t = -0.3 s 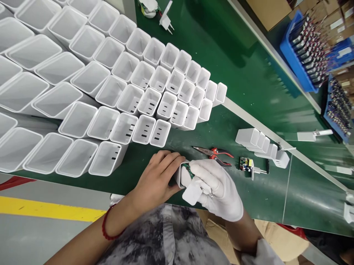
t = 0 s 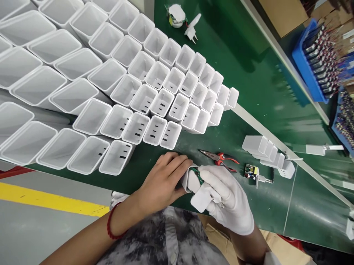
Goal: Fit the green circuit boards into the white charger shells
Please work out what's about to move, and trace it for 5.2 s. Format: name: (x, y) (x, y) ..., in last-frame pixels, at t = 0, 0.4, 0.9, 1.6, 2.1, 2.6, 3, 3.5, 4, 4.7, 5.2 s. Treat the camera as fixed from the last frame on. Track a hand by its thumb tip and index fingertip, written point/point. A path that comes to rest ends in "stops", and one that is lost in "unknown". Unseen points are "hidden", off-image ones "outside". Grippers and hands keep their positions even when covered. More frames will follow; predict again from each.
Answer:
white charger shell: (188, 179) (188, 179) (188, 178) (194, 178) (192, 178) (196, 175) (202, 193) (199, 187) (199, 187) (215, 192) (220, 209)
green circuit board with white plug: (195, 179) (193, 178) (193, 178) (209, 177) (202, 177) (199, 175) (209, 195) (204, 187) (204, 187) (224, 195) (234, 219)
left hand: (187, 182)/(193, 164) (188, 182)/(193, 164) (187, 181)/(193, 163) (187, 181)/(195, 164) (183, 179)/(195, 163) (184, 186)/(197, 157) (193, 175)/(201, 165) (192, 174)/(201, 169) (191, 172)/(203, 166) (189, 173)/(200, 165) (195, 175)/(198, 169)
right hand: (203, 192)/(203, 172) (203, 191)/(203, 171) (201, 195)/(205, 172) (202, 191)/(206, 171) (200, 190)/(195, 172) (191, 191)/(199, 163) (194, 183)/(192, 162) (193, 178)/(191, 162) (194, 179)/(191, 161) (195, 177)/(191, 161) (208, 195)/(208, 166)

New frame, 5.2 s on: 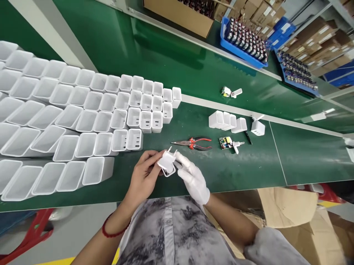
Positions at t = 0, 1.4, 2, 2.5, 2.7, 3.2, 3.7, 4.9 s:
white charger shell: (168, 166) (239, 97) stops
green circuit board with white plug: (168, 165) (243, 93) stops
white charger shell: (215, 120) (217, 117) (188, 154) (174, 159) (170, 158) (171, 157) (173, 157) (175, 157)
green circuit board with white plug: (226, 92) hidden (250, 97) (193, 155) (187, 162) (177, 154) stops
left hand: (164, 160)/(168, 155) (220, 121)/(218, 122) (189, 159)/(187, 142) (177, 167)/(171, 145) (173, 165)/(169, 146) (175, 164)/(173, 145) stops

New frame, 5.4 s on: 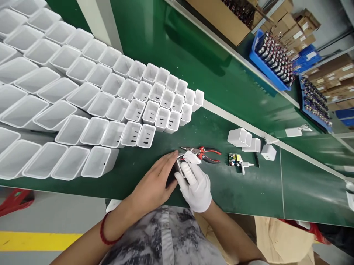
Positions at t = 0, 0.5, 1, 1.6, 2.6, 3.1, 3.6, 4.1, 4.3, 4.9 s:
white charger shell: (180, 166) (182, 166) (175, 165) (168, 168) (242, 91) (286, 125) stops
green circuit board with white plug: (184, 163) (183, 166) (167, 170) (162, 170) (274, 79) (291, 123) stops
white charger shell: (269, 152) (269, 152) (269, 152) (269, 152) (269, 152) (269, 152) (257, 150) (231, 144) (225, 145) (193, 150)
green circuit board with white plug: (270, 144) (270, 144) (270, 144) (270, 144) (270, 144) (266, 142) (260, 138) (249, 131) (243, 130) (221, 145)
left hand: (174, 176)/(181, 154) (174, 172)/(181, 155) (157, 178)/(159, 160) (158, 181)/(162, 162) (181, 175)/(186, 155) unknown
right hand: (180, 173)/(180, 161) (180, 173)/(184, 161) (184, 175)/(179, 163) (175, 173)/(177, 160) (238, 93)/(244, 83) (265, 108)/(272, 106) unknown

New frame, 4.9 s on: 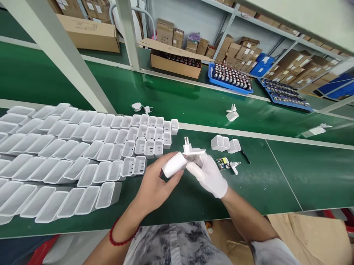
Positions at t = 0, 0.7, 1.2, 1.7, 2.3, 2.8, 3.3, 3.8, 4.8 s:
white charger shell: (174, 165) (169, 187) (170, 194) (171, 193) (166, 194) (168, 192) (167, 191) (164, 192) (171, 192)
green circuit board with white plug: (190, 155) (199, 169) (182, 170) (182, 186) (170, 188) (170, 185) (167, 183) (165, 184) (170, 185)
left hand: (181, 170)/(182, 155) (175, 186)/(171, 176) (174, 203)/(169, 175) (173, 200)/(172, 174) (162, 197)/(164, 175) (163, 195)/(164, 175) (162, 194)/(164, 175) (164, 194)/(164, 175) (167, 194)/(167, 175)
right hand: (184, 165)/(182, 154) (207, 153)/(203, 155) (186, 167)/(186, 154) (181, 200)/(185, 160) (168, 200)/(165, 171) (167, 196)/(163, 185) (166, 196)/(158, 183) (167, 192)/(157, 181) (172, 192)/(165, 172)

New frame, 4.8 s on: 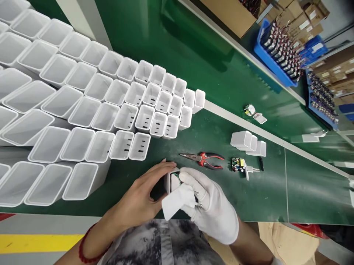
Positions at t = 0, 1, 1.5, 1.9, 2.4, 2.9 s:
white charger shell: (172, 183) (174, 183) (175, 192) (170, 205) (173, 214) (180, 194)
green circuit board with white plug: (176, 182) (173, 179) (175, 187) (168, 201) (173, 213) (194, 188)
green circuit board with white plug: (249, 111) hidden hidden (212, 126) stops
left hand: (171, 192)/(176, 170) (171, 198)/(175, 167) (180, 209)/(178, 163) (180, 225)/(177, 183) (180, 220)/(185, 193) (183, 199)/(189, 180)

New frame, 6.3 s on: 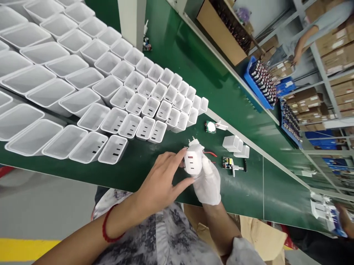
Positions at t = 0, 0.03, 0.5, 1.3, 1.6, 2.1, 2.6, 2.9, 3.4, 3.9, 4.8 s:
white charger shell: (193, 161) (194, 162) (204, 167) (188, 168) (205, 175) (206, 172) (201, 169) (200, 171) (194, 151) (205, 159) (211, 142)
green circuit board with white plug: (194, 148) (195, 148) (201, 152) (201, 176) (213, 176) (213, 168) (208, 164) (208, 168) (206, 156) (208, 169) (250, 158)
black tweezers: (244, 165) (244, 165) (244, 165) (244, 165) (248, 161) (220, 188) (211, 179) (210, 180) (205, 161) (225, 166) (225, 166)
left hand: (189, 177)/(188, 150) (191, 176)/(190, 150) (202, 177)/(203, 158) (204, 175)/(196, 158) (205, 180)/(220, 166) (204, 172)/(220, 158) (202, 171)/(212, 155) (203, 174)/(213, 158) (192, 142)/(197, 143) (211, 149)/(209, 153) (220, 141)/(210, 132)
right hand: (205, 157)/(195, 148) (206, 156)/(195, 149) (213, 159)/(198, 157) (261, 165)/(259, 163) (248, 162)/(247, 163) (241, 192)/(229, 181) (233, 198)/(222, 177) (233, 197)/(219, 178) (215, 170)/(212, 163) (202, 168)/(200, 167) (257, 163)/(255, 162)

